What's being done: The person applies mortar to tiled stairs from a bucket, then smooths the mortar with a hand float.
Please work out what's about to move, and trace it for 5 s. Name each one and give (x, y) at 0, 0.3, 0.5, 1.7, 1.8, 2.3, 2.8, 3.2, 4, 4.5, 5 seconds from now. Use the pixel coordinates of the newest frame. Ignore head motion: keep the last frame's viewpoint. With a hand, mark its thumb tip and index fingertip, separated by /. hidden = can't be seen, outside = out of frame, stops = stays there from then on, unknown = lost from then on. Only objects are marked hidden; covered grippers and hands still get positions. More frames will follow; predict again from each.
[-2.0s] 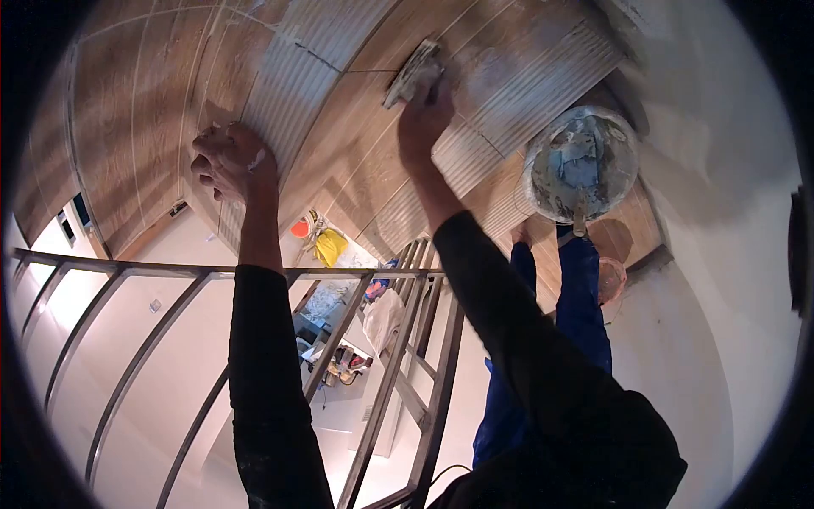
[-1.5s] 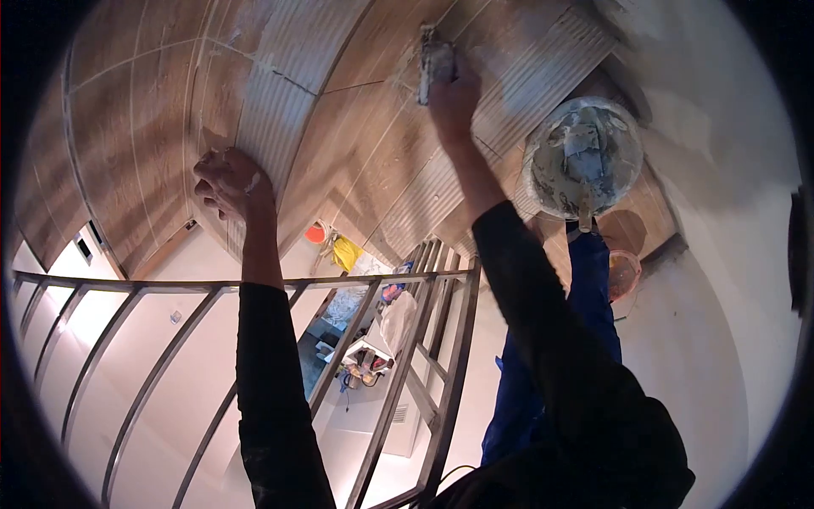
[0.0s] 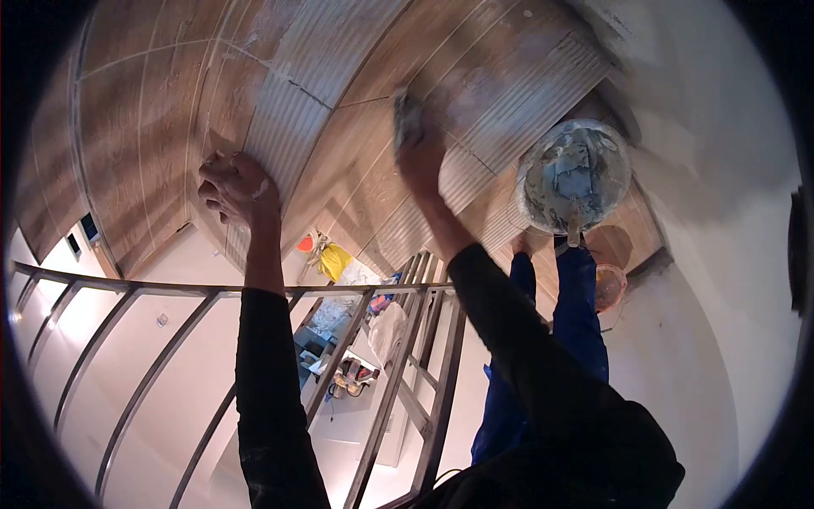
mortar-covered hand float: (407, 121) (407, 135) (393, 126) (343, 165) (341, 188) (345, 175) (410, 118) (395, 116) (366, 125) (385, 123) (338, 151)
right hand: (417, 118)/(425, 99) (418, 140)/(424, 115) (398, 134)/(421, 106) (353, 176)/(358, 148) (354, 188)/(356, 161) (354, 177)/(349, 150) (421, 114)/(421, 104) (406, 113)/(403, 100) (374, 144)/(378, 117) (397, 119)/(390, 107) (346, 163)/(346, 144)

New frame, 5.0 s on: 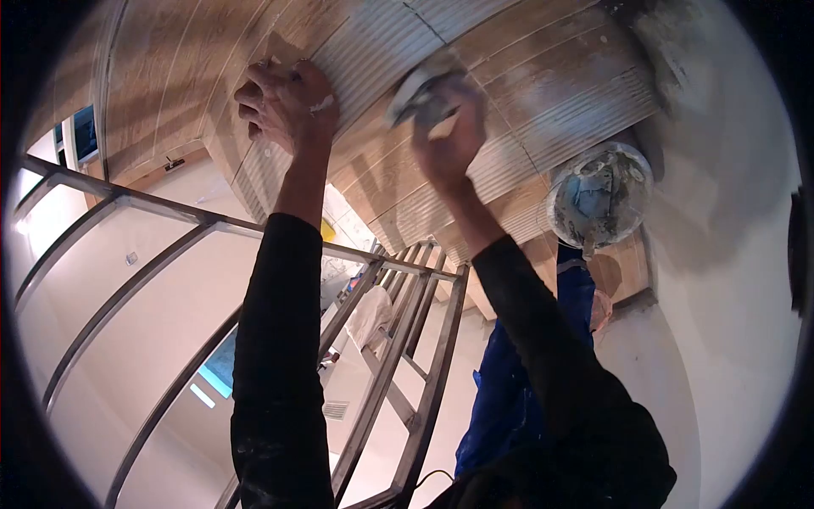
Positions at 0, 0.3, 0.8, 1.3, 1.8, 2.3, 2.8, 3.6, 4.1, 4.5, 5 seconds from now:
mortar-covered hand float: (424, 92) (472, 93) (486, 123) (404, 7) (372, 8) outside outside outside outside outside outside
right hand: (424, 108)/(438, 86) (481, 95)/(477, 84) (514, 139)/(488, 92) outside/(399, 5) outside outside outside outside outside outside outside

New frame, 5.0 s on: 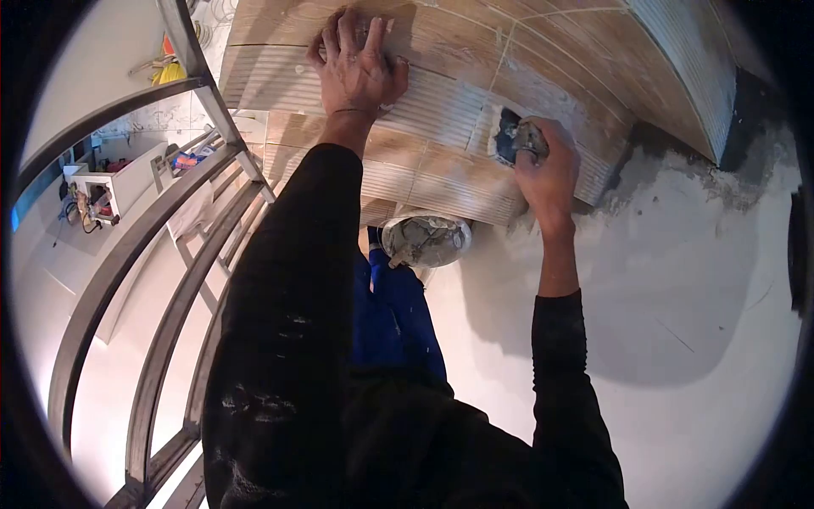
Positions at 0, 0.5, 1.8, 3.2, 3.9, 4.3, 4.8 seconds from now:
mortar-covered hand float: (513, 136) (463, 106) (591, 153) (564, 175) (604, 176) stops
right hand: (519, 144)/(521, 121) (464, 117)/(470, 92) (593, 167)/(600, 147) (578, 182)/(592, 178) (592, 178)/(620, 176) (591, 189)/(616, 180) (594, 176)/(615, 173)

